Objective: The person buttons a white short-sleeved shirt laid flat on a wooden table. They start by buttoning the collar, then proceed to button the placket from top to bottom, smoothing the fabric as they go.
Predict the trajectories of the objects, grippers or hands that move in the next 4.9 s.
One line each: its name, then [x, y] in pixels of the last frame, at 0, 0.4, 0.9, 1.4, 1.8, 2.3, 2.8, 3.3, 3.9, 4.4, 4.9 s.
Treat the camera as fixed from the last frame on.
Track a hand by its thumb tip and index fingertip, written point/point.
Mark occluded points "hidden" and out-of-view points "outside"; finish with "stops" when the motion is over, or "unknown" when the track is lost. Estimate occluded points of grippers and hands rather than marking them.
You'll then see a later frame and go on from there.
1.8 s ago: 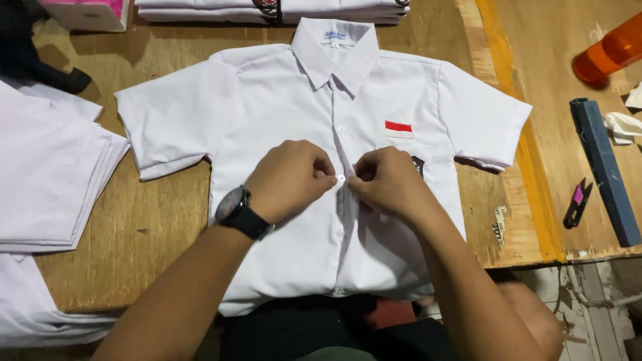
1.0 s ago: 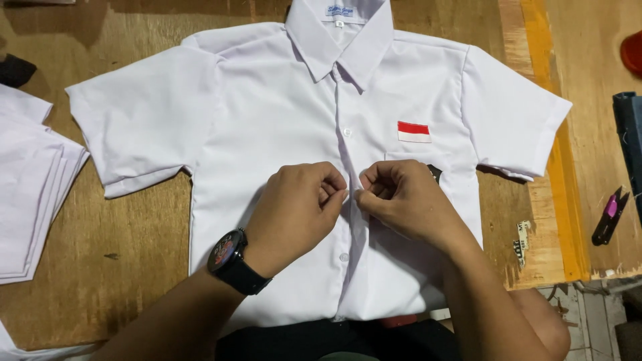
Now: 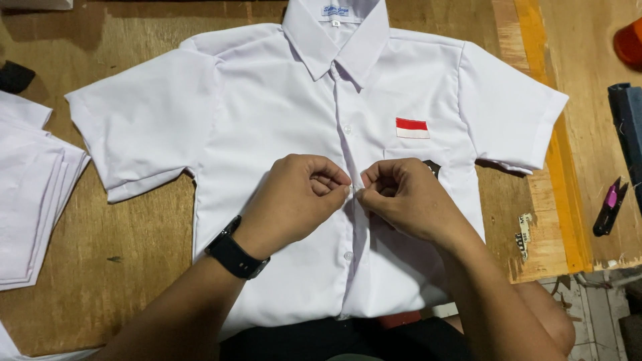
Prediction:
right hand: [357, 196]/[361, 201] [359, 198]/[365, 203] [366, 193]/[367, 202] [363, 195]/[367, 205] [361, 197]/[367, 204] [360, 199]/[369, 205] [363, 193]/[373, 206] [362, 191]/[372, 202] [362, 189]/[373, 199] [367, 189]/[378, 188] [360, 191]/[363, 200]

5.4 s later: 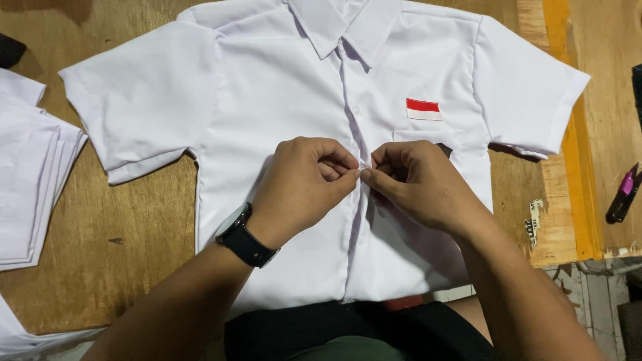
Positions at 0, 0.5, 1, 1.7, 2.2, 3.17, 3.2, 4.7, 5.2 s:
left hand: [352, 174]/[349, 172] [352, 173]/[350, 171] [352, 171]/[350, 170] [349, 175]/[352, 174] [351, 160]/[352, 168] [355, 153]/[353, 166] [355, 153]/[353, 166] [353, 171]/[362, 173] [352, 169]/[362, 176]
right hand: [364, 177]/[365, 185] [367, 175]/[368, 187] [368, 169]/[368, 185] [354, 183]/[361, 181] [350, 179]/[362, 176] [360, 184]/[362, 167] [358, 187]/[365, 165] [382, 174]/[384, 171] [375, 178]/[382, 179]

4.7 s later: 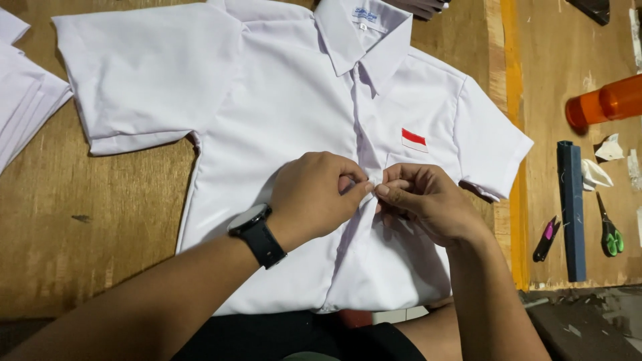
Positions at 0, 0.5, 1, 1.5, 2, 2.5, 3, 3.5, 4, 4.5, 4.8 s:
left hand: [357, 186]/[362, 189] [355, 184]/[360, 192] [356, 184]/[359, 193] [356, 184]/[359, 192] [344, 176]/[350, 173] [345, 185]/[346, 182] [347, 181]/[348, 187] [347, 180]/[348, 186] [348, 181]/[348, 186] [347, 183]/[350, 186] [349, 181]/[355, 181]
right hand: [376, 193]/[376, 191] [370, 196]/[375, 198] [372, 186]/[380, 193] [377, 193]/[375, 203] [372, 185]/[370, 198] [381, 184]/[388, 177] [364, 187]/[365, 187] [363, 184]/[362, 194] [367, 189]/[361, 197] [362, 193]/[359, 187] [353, 195]/[359, 187]

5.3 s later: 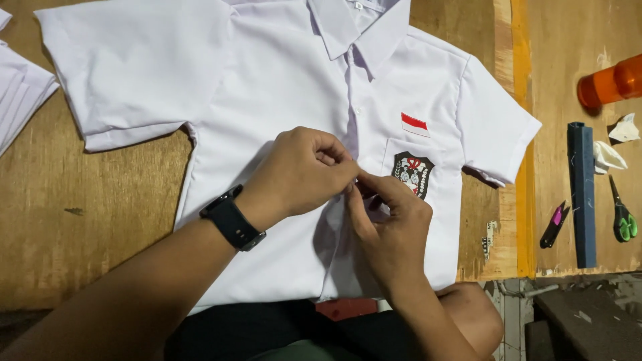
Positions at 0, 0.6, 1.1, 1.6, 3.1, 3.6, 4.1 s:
right hand: [352, 187]/[353, 175] [352, 193]/[354, 180] [356, 197]/[356, 179] [360, 186]/[358, 181] [360, 171]/[362, 188] [355, 173]/[359, 187] [355, 172]/[366, 192]

